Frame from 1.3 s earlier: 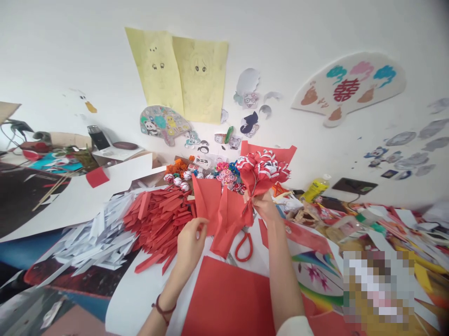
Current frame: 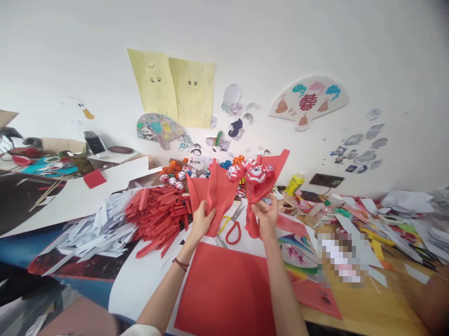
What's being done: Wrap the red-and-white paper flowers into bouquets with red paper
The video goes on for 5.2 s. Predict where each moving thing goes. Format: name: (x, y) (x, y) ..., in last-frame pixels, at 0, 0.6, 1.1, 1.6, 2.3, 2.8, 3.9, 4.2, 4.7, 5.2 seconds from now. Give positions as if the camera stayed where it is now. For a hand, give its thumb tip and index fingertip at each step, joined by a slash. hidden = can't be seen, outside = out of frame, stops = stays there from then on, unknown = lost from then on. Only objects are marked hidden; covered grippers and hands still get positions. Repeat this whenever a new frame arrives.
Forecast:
red-and-white paper flower bouquet: (258, 179) (248, 183) (241, 185) (241, 187) (261, 190) (252, 179) (248, 184) (248, 183) (233, 178) (233, 181)
folded red wrapping paper: (220, 192) (231, 162) (227, 164) (216, 168) (219, 176) (228, 172) (225, 162) (223, 161) (208, 163) (208, 167)
left hand: (215, 209)/(212, 206) (220, 202)/(224, 201) (228, 208)/(229, 203) (226, 209)/(230, 205) (224, 206)/(226, 198) (227, 205)/(230, 200) (231, 205)/(237, 203) (231, 206)/(236, 207) (227, 204)/(232, 200) (220, 204)/(222, 197)
right hand: (252, 205)/(264, 197) (238, 209)/(249, 195) (238, 210)/(248, 195) (239, 211)/(244, 201) (241, 211)/(243, 212) (237, 203)/(239, 199) (237, 206)/(238, 199) (237, 203)/(239, 196) (234, 201)/(234, 199) (226, 204)/(226, 202)

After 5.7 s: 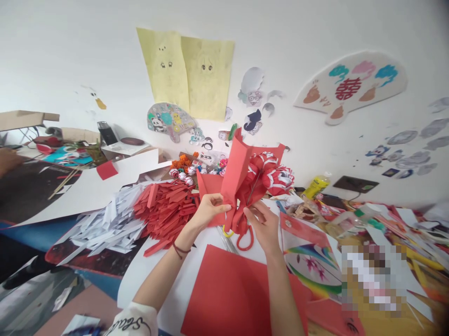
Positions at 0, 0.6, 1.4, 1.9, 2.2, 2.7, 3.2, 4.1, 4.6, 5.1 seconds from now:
red-and-white paper flower bouquet: (264, 181) (266, 182) (270, 181) (258, 180) (254, 180) (251, 179) (238, 175) (266, 206) (273, 198) (275, 211)
folded red wrapping paper: (234, 172) (233, 172) (245, 174) (222, 164) (219, 162) (218, 159) (208, 163) (218, 176) (240, 179) (232, 182)
left hand: (232, 208)/(232, 205) (233, 209)/(229, 216) (240, 206)/(237, 200) (241, 211)/(239, 200) (241, 211)/(238, 196) (238, 208)/(240, 198) (236, 211)/(237, 206) (240, 217)/(237, 207) (248, 216)/(248, 211) (242, 213)/(241, 211)
right hand: (246, 209)/(243, 204) (245, 213)/(242, 210) (250, 211)/(251, 210) (248, 210)/(249, 207) (244, 209)/(244, 206) (246, 209)/(256, 198) (245, 208)/(243, 210) (247, 218)/(245, 218) (264, 216)/(260, 210) (250, 217)/(250, 213)

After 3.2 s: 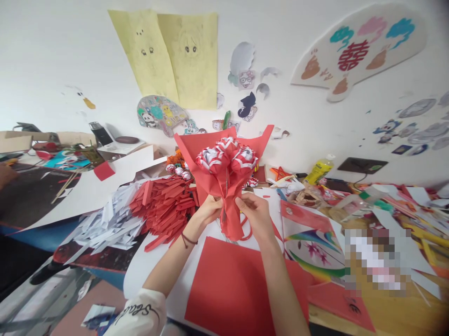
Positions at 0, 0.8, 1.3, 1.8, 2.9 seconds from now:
red-and-white paper flower bouquet: (227, 166) (260, 196) (268, 187) (269, 200) (266, 184)
folded red wrapping paper: (195, 155) (209, 169) (233, 170) (224, 173) (241, 154)
left hand: (228, 203)/(231, 198) (233, 209)/(231, 198) (242, 207)/(243, 202) (236, 204)/(236, 202) (235, 206)/(236, 204)
right hand: (237, 200)/(235, 202) (241, 210)/(239, 210) (259, 207)/(255, 200) (243, 208)/(244, 204) (239, 195)/(245, 195)

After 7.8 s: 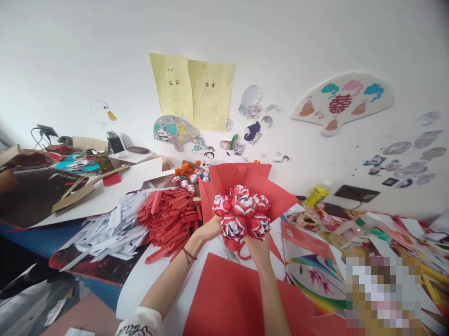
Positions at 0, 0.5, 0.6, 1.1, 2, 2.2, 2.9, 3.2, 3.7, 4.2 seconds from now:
red-and-white paper flower bouquet: hidden (241, 210) (243, 211) (240, 200) (239, 196) (243, 197) (257, 202) (280, 209) (274, 205) (257, 202)
folded red wrapping paper: hidden (229, 178) (231, 178) (226, 173) (223, 171) (228, 171) (244, 173) (266, 184) (264, 177) (250, 172)
folded red wrapping paper: (206, 200) (206, 200) (206, 200) (206, 200) (206, 200) (206, 200) (206, 200) (206, 200) (219, 203) (233, 183)

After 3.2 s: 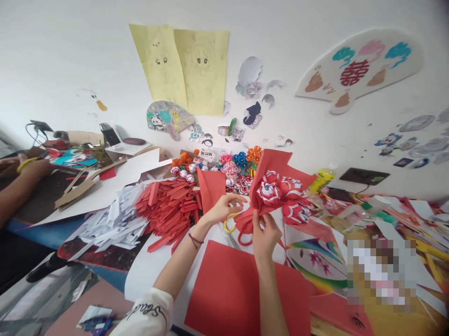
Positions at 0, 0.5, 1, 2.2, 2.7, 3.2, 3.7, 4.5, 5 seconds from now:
red-and-white paper flower bouquet: (279, 196) (274, 192) (256, 190) (249, 179) (244, 178) (245, 183) (249, 183) (242, 175) (262, 193)
folded red wrapping paper: (265, 170) (263, 163) (247, 158) (245, 153) (239, 153) (240, 153) (244, 151) (238, 151) (249, 160)
folded red wrapping paper: (212, 189) (214, 193) (226, 171) (211, 168) (203, 169) (202, 176) (207, 176) (207, 168) (221, 193)
left hand: (240, 207)/(242, 201) (207, 201)/(205, 202) (229, 216)/(228, 210) (240, 208)/(238, 202) (237, 206)/(235, 199) (236, 207)/(237, 205) (239, 210)/(236, 200) (230, 203)/(226, 187) (196, 189)/(190, 176)
right hand: (257, 212)/(255, 216) (260, 209)/(260, 209) (246, 211)/(249, 207) (249, 209)/(246, 205) (246, 206)/(244, 204) (246, 207)/(245, 202) (249, 206)/(247, 203) (244, 200)/(245, 202) (257, 215)/(253, 209)

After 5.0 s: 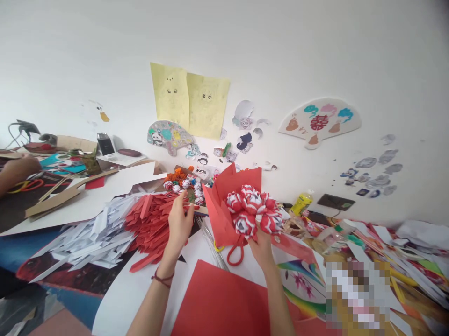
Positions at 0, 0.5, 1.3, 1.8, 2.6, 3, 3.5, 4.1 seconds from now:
red-and-white paper flower bouquet: (253, 211) (248, 223) (241, 244) (246, 231) (254, 211) (256, 208) (255, 207) (240, 204)
folded red wrapping paper: (243, 180) (232, 206) (233, 209) (238, 196) (244, 178) (245, 176) (246, 176) (241, 178)
folded red wrapping paper: (219, 207) (213, 220) (203, 241) (208, 226) (218, 202) (219, 202) (212, 197) (210, 194)
left hand: (194, 203)/(189, 190) (243, 197)/(239, 197) (251, 198)/(258, 206) (239, 169)/(244, 162) (229, 215)/(234, 207) (233, 219)/(233, 213) (228, 219)/(224, 212) (228, 234)/(229, 217)

